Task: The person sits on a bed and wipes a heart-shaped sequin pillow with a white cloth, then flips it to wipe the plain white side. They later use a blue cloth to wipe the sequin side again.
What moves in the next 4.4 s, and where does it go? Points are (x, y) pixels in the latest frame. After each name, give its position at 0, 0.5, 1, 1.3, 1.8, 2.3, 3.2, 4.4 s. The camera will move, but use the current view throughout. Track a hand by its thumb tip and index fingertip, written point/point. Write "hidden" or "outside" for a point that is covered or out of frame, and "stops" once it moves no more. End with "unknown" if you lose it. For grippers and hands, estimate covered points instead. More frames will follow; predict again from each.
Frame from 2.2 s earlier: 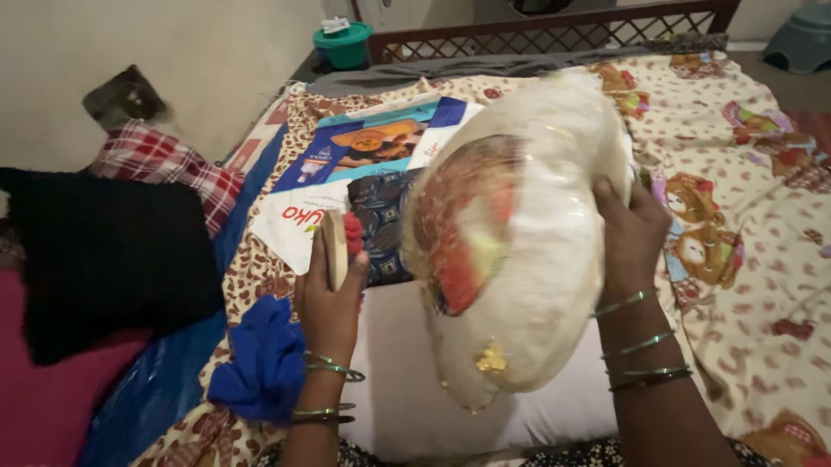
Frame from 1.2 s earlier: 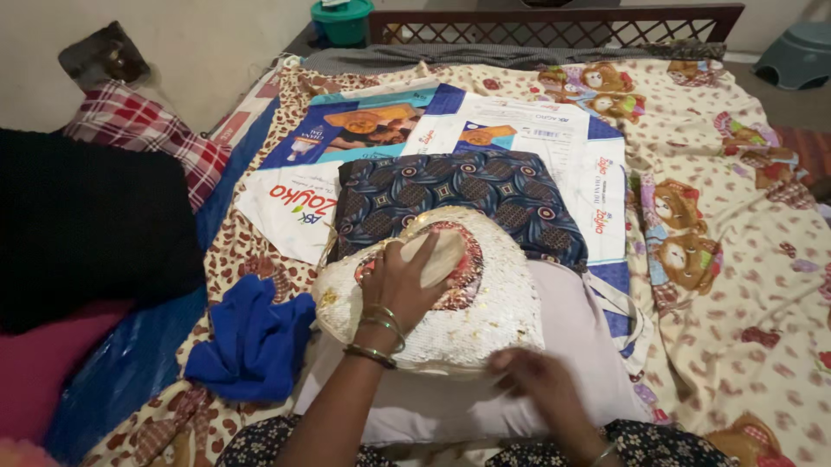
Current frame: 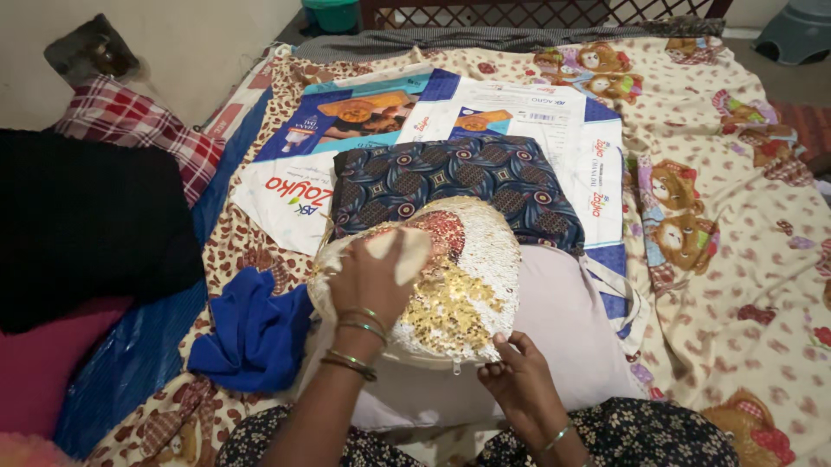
heart-shaped sequin pillow: (431, 283) (420, 278) (430, 280) (425, 275) (424, 274) (432, 278) (426, 276) (457, 280)
oval cream scrub brush with red bristles: (396, 256) (468, 331) (417, 296) (476, 326) (471, 323) (374, 292) (470, 339) (411, 290)
left hand: (412, 278)/(398, 230) (488, 361)/(482, 298) (444, 325)/(419, 268) (492, 356)/(488, 300) (479, 351)/(476, 293) (400, 313)/(376, 261) (483, 368)/(473, 307) (442, 309)/(411, 261)
right hand: (497, 334)/(499, 337) (503, 357)/(498, 338) (505, 350)/(500, 335) (503, 353)/(497, 335) (501, 341)/(502, 328) (510, 355)/(514, 341) (514, 348)/(514, 336) (518, 341)/(545, 346)

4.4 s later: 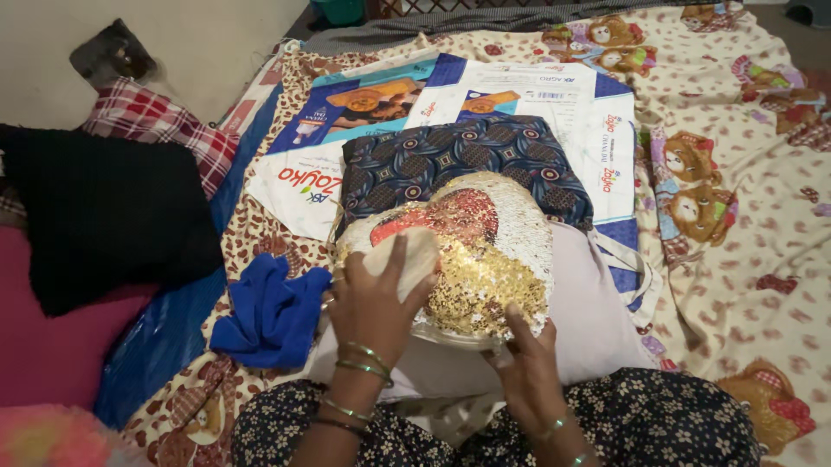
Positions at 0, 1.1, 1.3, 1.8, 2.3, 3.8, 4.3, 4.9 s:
heart-shaped sequin pillow: (452, 257) (422, 306) (425, 300) (448, 301) (432, 317) (433, 324) stops
oval cream scrub brush with red bristles: (403, 263) (538, 251) (505, 245) (537, 244) (438, 220) (497, 249) (531, 252) (434, 219)
left hand: (432, 280)/(402, 236) (563, 272)/(549, 224) (531, 266)/(511, 226) (557, 267)/(535, 222) (462, 237)/(439, 203) (516, 274)/(499, 229) (550, 284)/(527, 231) (462, 231)/(430, 198)
right hand: (510, 312)/(540, 318) (535, 281)/(526, 270) (523, 296)/(524, 290) (553, 294)/(547, 271) (519, 301)/(515, 311) (515, 296)/(508, 302) (529, 293)/(513, 298) (520, 308)/(513, 310)

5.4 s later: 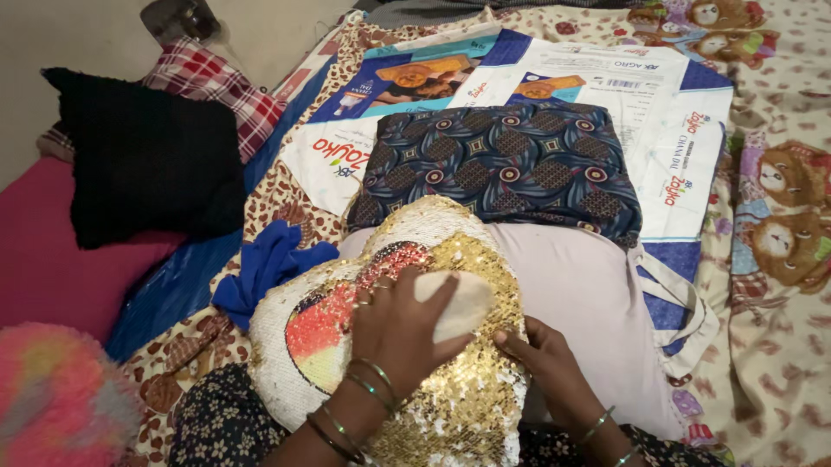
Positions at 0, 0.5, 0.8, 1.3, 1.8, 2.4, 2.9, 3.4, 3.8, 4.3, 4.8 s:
heart-shaped sequin pillow: (400, 337) (404, 335) (406, 335) (408, 338) (401, 337) (406, 340) (409, 323) (408, 322) (408, 322) (394, 302) (398, 290)
oval cream scrub brush with red bristles: (448, 306) (374, 225) (466, 302) (413, 247) (507, 314) (454, 252) (524, 332) (526, 285) (531, 281) (512, 310) (482, 247)
left hand: (467, 339)/(453, 276) (402, 242)/(370, 204) (483, 342)/(465, 274) (438, 273)/(414, 228) (527, 354)/(510, 289) (479, 282)/(452, 229) (526, 377)/(534, 308) (532, 325)/(539, 250) (481, 411)/(522, 344) (435, 369)/(440, 283) (409, 360)/(421, 295)
right hand: (497, 333)/(491, 332) (504, 330)/(497, 324) (520, 313)/(507, 324) (513, 334)/(502, 327) (530, 325)/(523, 313) (535, 328)/(518, 324) (564, 326)/(532, 298) (509, 333)/(542, 263) (510, 317)/(550, 262) (497, 352)/(515, 274) (478, 275)/(490, 222)

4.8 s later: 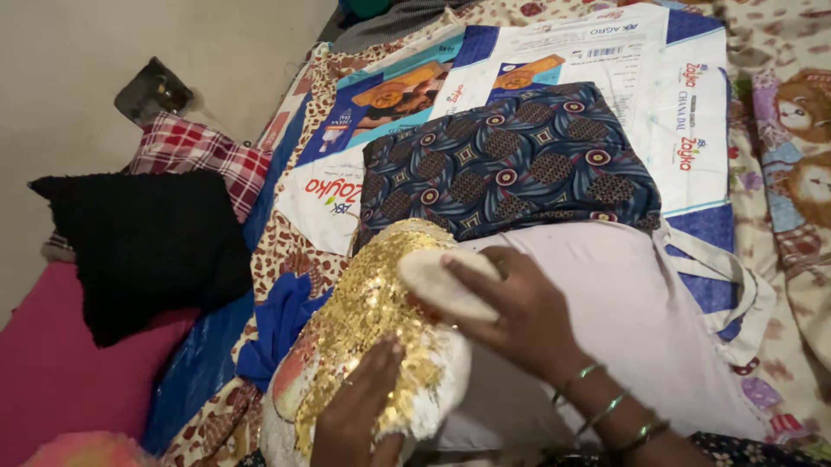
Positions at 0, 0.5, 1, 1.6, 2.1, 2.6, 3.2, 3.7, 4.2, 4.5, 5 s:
heart-shaped sequin pillow: (369, 350) (360, 338) (368, 335) (357, 344) (350, 347) (333, 350) (331, 337) (310, 346) (327, 347) (336, 356) (349, 370)
oval cream scrub brush with red bristles: (448, 287) (456, 292) (487, 262) (452, 356) (438, 386) (467, 304) (431, 366) (445, 337) (448, 304) (467, 293) (461, 288)
left hand: (395, 427)/(395, 351) (374, 413)/(358, 354) (374, 419)/(375, 374) (390, 432)/(386, 381) (388, 413)/(387, 376) (388, 414)/(384, 372) (417, 404)/(364, 327) (406, 370)/(370, 323) (398, 387)/(394, 352) (388, 405)/(390, 360) (434, 441)/(426, 396)
right hand: (450, 318)/(449, 258) (469, 326)/(460, 264) (491, 294)/(488, 243) (442, 382)/(448, 345) (432, 405)/(437, 376) (468, 337)/(465, 286) (434, 396)/(417, 350) (441, 374)/(438, 316) (448, 333)/(443, 283) (470, 317)/(474, 266) (463, 316)/(464, 268)

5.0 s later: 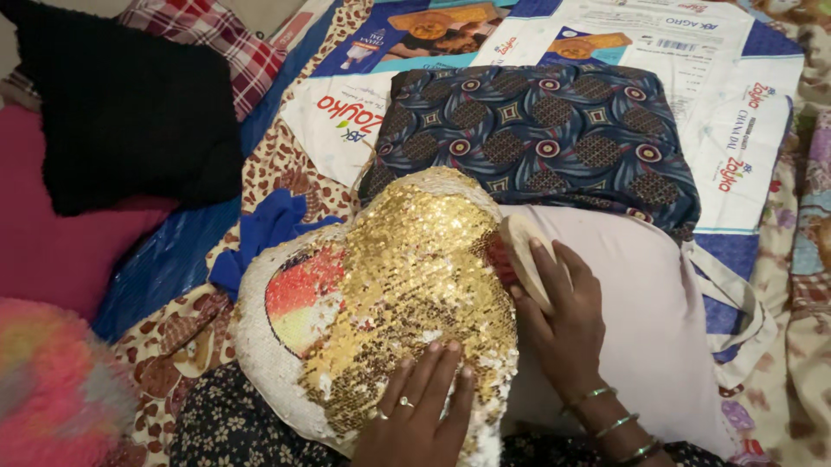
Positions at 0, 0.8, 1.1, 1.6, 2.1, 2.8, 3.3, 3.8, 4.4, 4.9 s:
heart-shaped sequin pillow: (390, 318) (379, 316) (380, 315) (381, 312) (378, 311) (381, 309) (385, 309) (385, 300) (380, 295) (372, 292)
oval cream scrub brush with red bristles: (526, 262) (503, 272) (507, 273) (524, 258) (522, 245) (522, 235) (519, 240) (516, 216) (503, 218) (514, 251)
left hand: (467, 410)/(470, 364) (452, 300)/(420, 242) (461, 304)/(423, 245) (465, 310)/(427, 250) (469, 315)/(429, 255) (475, 316)/(435, 256) (481, 271)/(433, 216) (489, 297)/(444, 240) (494, 308)/(450, 253) (492, 303)/(446, 254)
right hand: (518, 292)/(536, 242) (492, 303)/(505, 251) (506, 299)/(526, 254) (514, 286)/(541, 246) (507, 269)/(536, 238) (509, 261)/(532, 229) (515, 271)/(536, 234) (506, 240)/(527, 211) (487, 249)/(504, 213) (503, 277)/(526, 243)

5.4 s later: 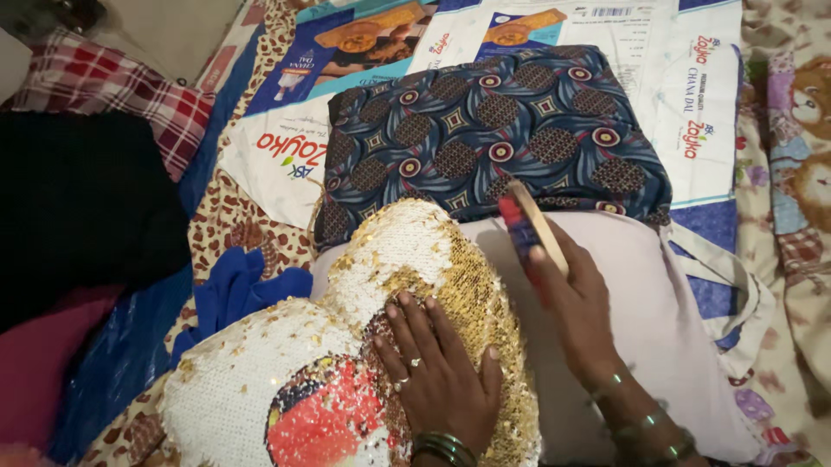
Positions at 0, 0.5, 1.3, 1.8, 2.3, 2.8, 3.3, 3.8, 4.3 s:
heart-shaped sequin pillow: (357, 363) (362, 365) (372, 379) (372, 370) (387, 378) (388, 371) (388, 367) (396, 355) (391, 357)
oval cream scrub brush with red bristles: (531, 231) (488, 233) (500, 235) (541, 252) (567, 258) (529, 262) (546, 264) (533, 232) (494, 306)
left hand: (489, 350)/(423, 302) (490, 348)/(426, 303) (502, 357)/(437, 307) (383, 247)/(325, 235) (444, 249)/(386, 210) (490, 348)/(429, 296) (487, 340)/(422, 291) (489, 352)/(431, 300) (479, 353)/(434, 296)
right hand: (538, 253)/(541, 222) (487, 266)/(500, 224) (504, 266)/(510, 238) (552, 281)/(555, 245) (576, 297)/(588, 251) (517, 301)/(529, 259) (544, 311)/(563, 266) (530, 249)/(537, 227) (487, 363)/(487, 317)

